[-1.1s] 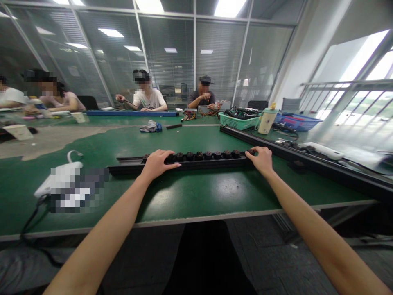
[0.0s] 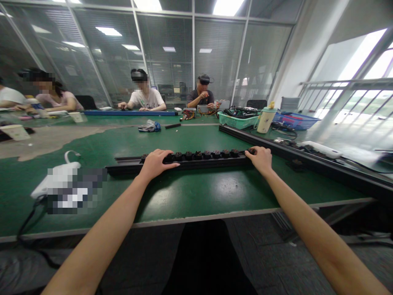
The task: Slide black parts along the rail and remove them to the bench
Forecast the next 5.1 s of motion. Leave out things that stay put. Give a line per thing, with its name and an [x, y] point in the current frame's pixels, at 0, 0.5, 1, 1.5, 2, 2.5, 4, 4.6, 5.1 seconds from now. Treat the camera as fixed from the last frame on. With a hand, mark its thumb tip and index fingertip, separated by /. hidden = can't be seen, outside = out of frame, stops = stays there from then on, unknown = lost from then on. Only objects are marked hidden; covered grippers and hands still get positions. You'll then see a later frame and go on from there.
black plastic socket module: [252, 152] [252, 151] [253, 151] [254, 151] [256, 151] [257, 151] [259, 151] [276, 151] [279, 153]
right hand: [247, 152]/[250, 151] [247, 152]/[250, 151] [248, 152]/[251, 150] [248, 152]/[251, 151] [250, 151]/[253, 150] [252, 151]/[254, 150] [254, 151]/[257, 150] [271, 151]/[277, 151] [285, 153]/[292, 150]

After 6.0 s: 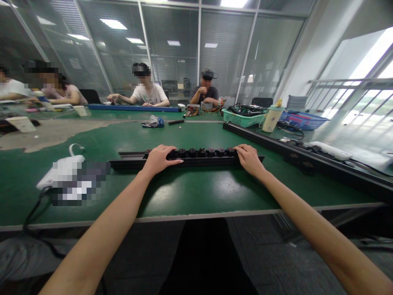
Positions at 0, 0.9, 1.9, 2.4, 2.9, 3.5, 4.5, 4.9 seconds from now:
black plastic socket module: [238, 151] [239, 151] [242, 151] [243, 151] [245, 151] [248, 151] stops
right hand: [238, 152]/[232, 150] [239, 152]/[233, 150] [242, 151]/[235, 151] [242, 152]/[235, 151] [245, 151]/[238, 151] [244, 151]/[243, 148] [246, 151]/[244, 149] [247, 151]/[246, 149]

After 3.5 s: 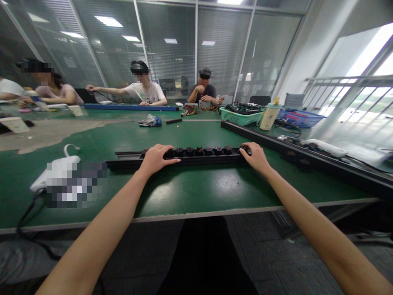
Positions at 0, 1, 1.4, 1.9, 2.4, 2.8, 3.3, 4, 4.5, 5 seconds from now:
black plastic socket module: [246, 149] [247, 149] [249, 149] [249, 149] [250, 149] [252, 149] [254, 149] [255, 149] stops
right hand: [241, 149]/[240, 146] [243, 149]/[242, 148] [244, 150]/[243, 148] [244, 150]/[243, 148] [246, 150]/[245, 148] [247, 150]/[246, 148] [249, 149]/[248, 147] [250, 149]/[249, 148] stops

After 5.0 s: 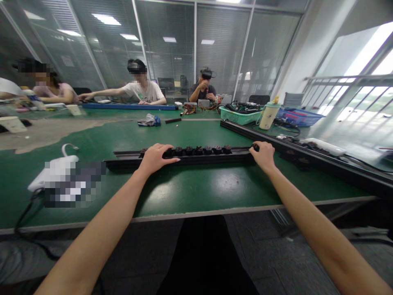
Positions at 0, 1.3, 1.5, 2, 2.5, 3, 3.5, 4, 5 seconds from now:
black plastic socket module: [256, 148] [263, 147] [263, 148] [263, 147] [263, 147] [271, 147] [281, 152] [296, 159] [296, 159]
right hand: [252, 148]/[251, 146] [258, 148]/[258, 146] [258, 148]/[258, 146] [258, 148]/[258, 145] [258, 148]/[257, 146] [266, 148]/[268, 145] unknown

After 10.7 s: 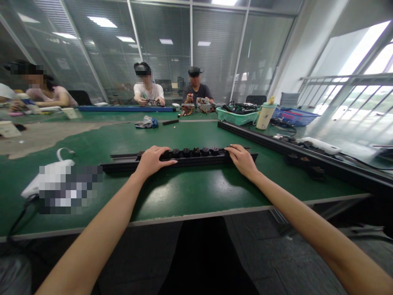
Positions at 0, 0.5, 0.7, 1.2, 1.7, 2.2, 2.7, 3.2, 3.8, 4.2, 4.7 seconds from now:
black plastic socket module: [230, 151] [230, 152] [230, 150] [232, 151] [233, 151] [234, 150] [235, 150] [236, 150] [238, 150] stops
right hand: [230, 152]/[223, 149] [230, 152]/[223, 149] [229, 152]/[224, 149] [230, 151]/[224, 150] [231, 152]/[226, 150] [233, 151]/[227, 150] [234, 151]/[228, 150] [236, 151]/[230, 150] [237, 150]/[232, 150] stops

